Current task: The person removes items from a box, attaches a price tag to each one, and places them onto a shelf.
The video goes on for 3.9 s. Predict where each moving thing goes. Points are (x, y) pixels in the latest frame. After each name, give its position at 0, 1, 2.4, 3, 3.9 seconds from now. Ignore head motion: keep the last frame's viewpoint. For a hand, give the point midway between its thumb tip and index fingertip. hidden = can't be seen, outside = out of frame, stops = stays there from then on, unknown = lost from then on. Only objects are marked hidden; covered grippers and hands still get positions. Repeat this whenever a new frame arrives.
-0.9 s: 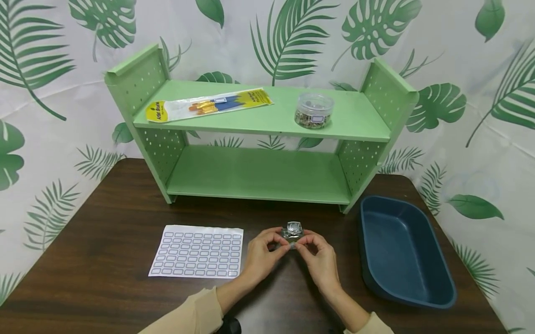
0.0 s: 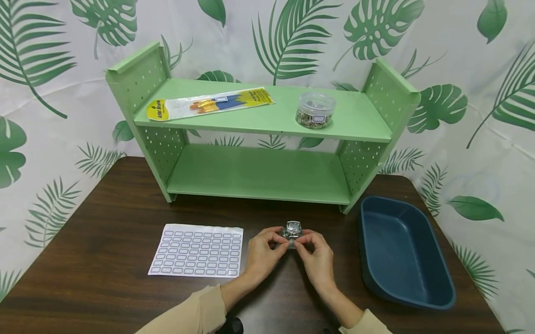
small clear glass bottle: (292, 233) (291, 233) (289, 240) (284, 239) (248, 181)
left hand: (290, 242) (288, 240) (213, 190) (158, 152) (157, 154)
right hand: (298, 242) (299, 240) (299, 237) (294, 236) (256, 182)

